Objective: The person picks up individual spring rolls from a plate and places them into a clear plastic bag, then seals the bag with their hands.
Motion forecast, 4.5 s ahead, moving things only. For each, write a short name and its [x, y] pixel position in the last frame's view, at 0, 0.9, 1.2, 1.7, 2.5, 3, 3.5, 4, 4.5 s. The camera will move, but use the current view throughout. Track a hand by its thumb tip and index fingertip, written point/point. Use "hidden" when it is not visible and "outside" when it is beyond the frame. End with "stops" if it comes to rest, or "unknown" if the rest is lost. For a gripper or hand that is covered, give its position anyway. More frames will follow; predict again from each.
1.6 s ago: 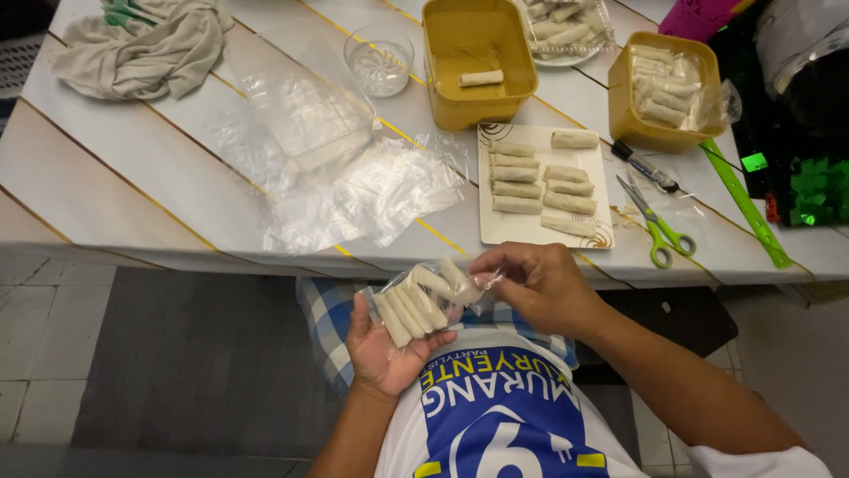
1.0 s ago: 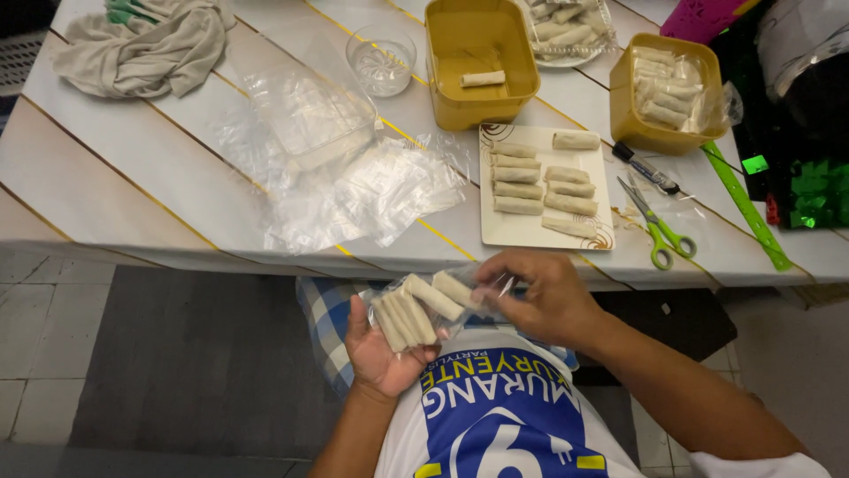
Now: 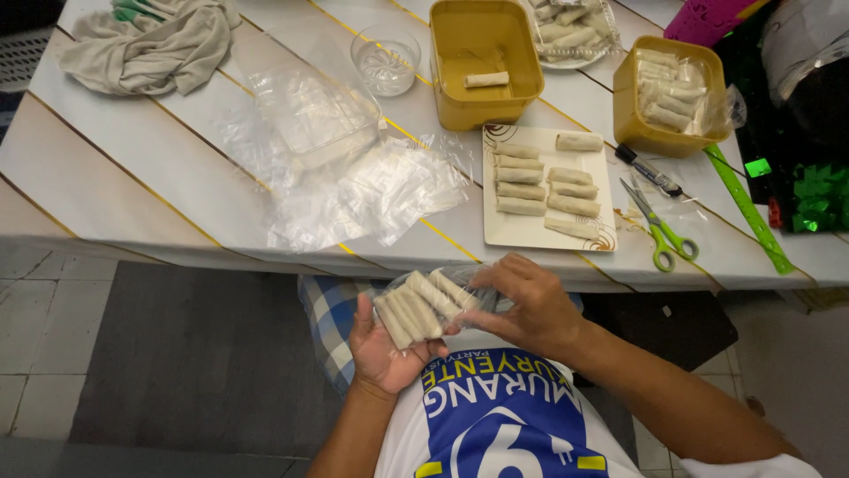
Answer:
clear plastic bag of spring rolls: [422, 305] [426, 305] [428, 308] [426, 304] [428, 309] [426, 306] [424, 303] [428, 301] [433, 291]
left hand: [361, 300]/[424, 280] [349, 302]/[420, 268] [357, 299]/[422, 269] [350, 300]/[416, 266] [353, 300]/[420, 269] [354, 301]/[426, 274] [345, 302]/[419, 266] [343, 301]/[422, 261] [348, 290]/[420, 250]
right hand: [460, 310]/[474, 285] [480, 304]/[479, 281] [484, 315]/[482, 297] [488, 274]/[471, 239] [482, 306]/[474, 268] [478, 295]/[479, 276] [504, 288]/[502, 269] [524, 287]/[516, 246] [511, 249]/[507, 239]

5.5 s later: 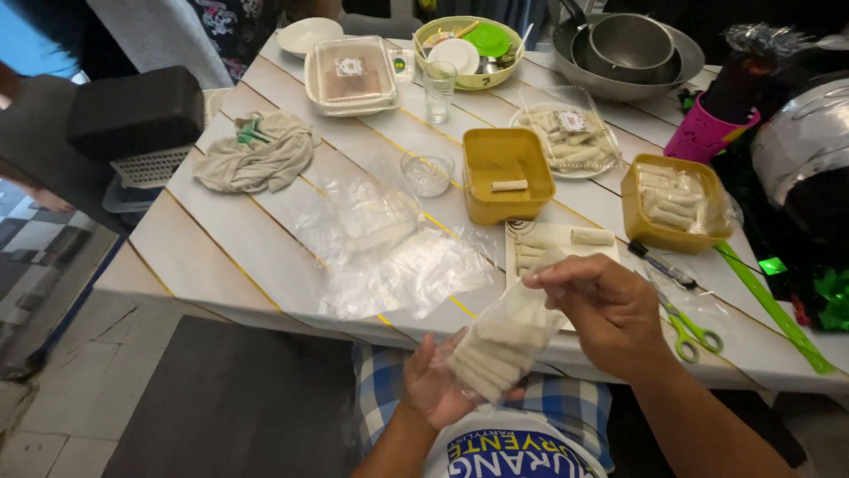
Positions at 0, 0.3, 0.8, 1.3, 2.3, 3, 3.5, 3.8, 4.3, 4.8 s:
clear plastic bag of spring rolls: [499, 348] [501, 377] [519, 393] [525, 389] [507, 388] [499, 393] [489, 306] [494, 323] [490, 339] [489, 353]
left hand: [426, 336]/[496, 326] [447, 358]/[494, 339] [421, 199]/[398, 117] [102, 178]/[102, 165] outside [11, 299]/[69, 276] [421, 317]/[472, 292] [474, 319]/[491, 284] [478, 321]/[481, 308] [480, 320]/[476, 305]
right hand: [552, 287]/[543, 280] [555, 347]/[539, 343] [564, 355]/[547, 352] [560, 350]/[546, 348] [538, 348]/[528, 344] [534, 354]/[518, 354] [518, 250]/[509, 244] [511, 227]/[505, 218] [513, 266]/[508, 247] [500, 333]/[503, 317]

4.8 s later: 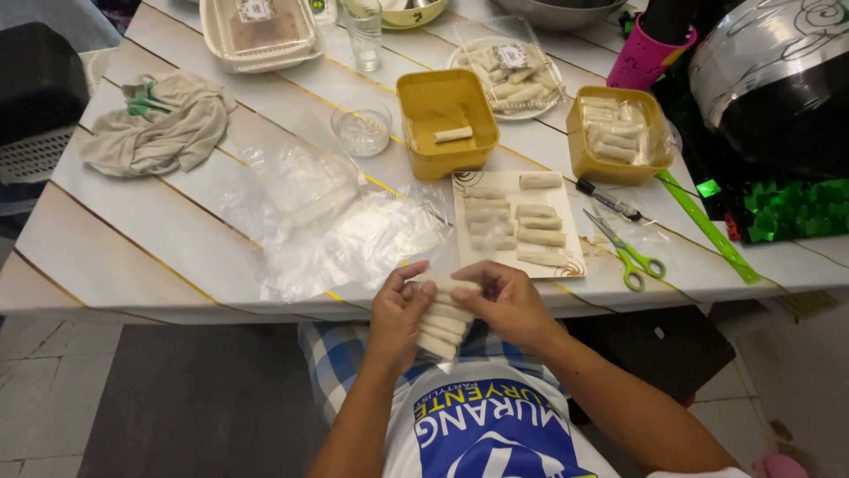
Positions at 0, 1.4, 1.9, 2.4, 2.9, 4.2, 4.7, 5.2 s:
clear plastic bag of spring rolls: [444, 316] [422, 313] [389, 247] [384, 254] [385, 258] [385, 254] [388, 255] [399, 249]
left hand: [431, 283]/[427, 268] [398, 295]/[391, 287] [372, 249]/[360, 236] [364, 255]/[354, 229] [384, 269]/[376, 242] [392, 264]/[375, 229] [369, 227]/[381, 217] [408, 223]/[401, 224]
right hand: [453, 295]/[455, 278] [419, 329]/[428, 293] [404, 257]/[402, 230] [405, 259]/[392, 228] [407, 256]/[393, 236] [401, 258]/[397, 237] [404, 260]/[405, 237] [394, 265]/[398, 229]

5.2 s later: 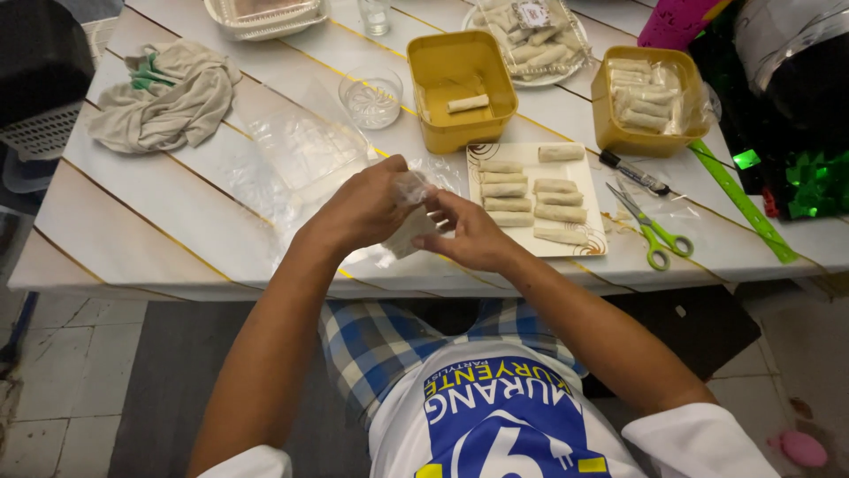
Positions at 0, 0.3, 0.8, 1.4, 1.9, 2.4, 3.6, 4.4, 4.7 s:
clear plastic bag of spring rolls: [413, 227] [421, 243] [426, 245] [428, 245] [430, 235] [440, 235] [435, 246] [445, 264] [448, 270]
left hand: [422, 200]/[414, 201] [453, 194]/[429, 199] [439, 202]/[431, 179] [432, 184]/[428, 177] [461, 169]/[460, 157] [415, 232]/[422, 213] [404, 253]/[411, 222] [434, 244]/[437, 231] [448, 248]/[449, 231]
right hand: [408, 244]/[411, 206] [421, 245]/[422, 233] [422, 241]/[419, 225] [422, 224]/[419, 224] [426, 210]/[430, 216] [457, 168]/[444, 189] [461, 170]/[452, 172] [453, 180]/[442, 178] [457, 188]/[449, 182]

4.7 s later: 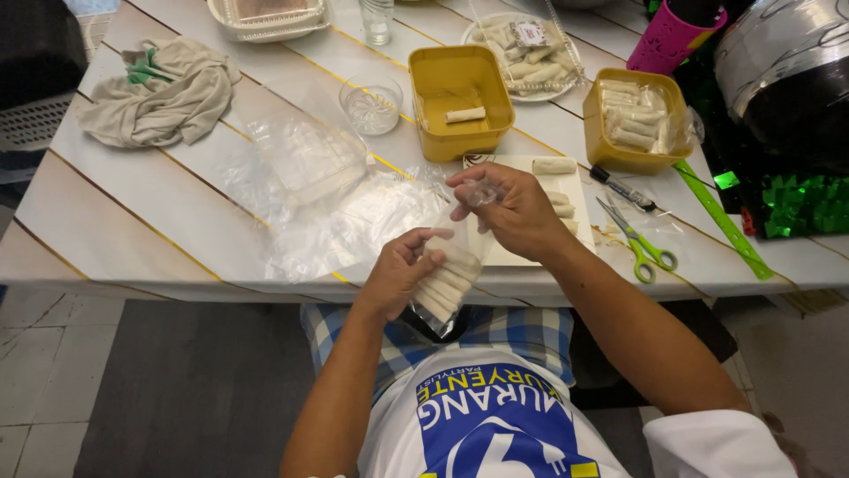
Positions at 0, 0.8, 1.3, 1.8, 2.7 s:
clear plastic bag of spring rolls: [446, 272] [447, 242] [439, 245] [439, 245] [459, 237]
left hand: [446, 250]/[447, 235] [453, 206]/[455, 207] [447, 204]/[449, 210] [446, 206]/[448, 209] [442, 214]/[426, 202]
right hand: [458, 191]/[451, 185] [454, 197]/[457, 159] [461, 200]/[465, 192] [456, 205]/[450, 207] [467, 204]/[469, 203]

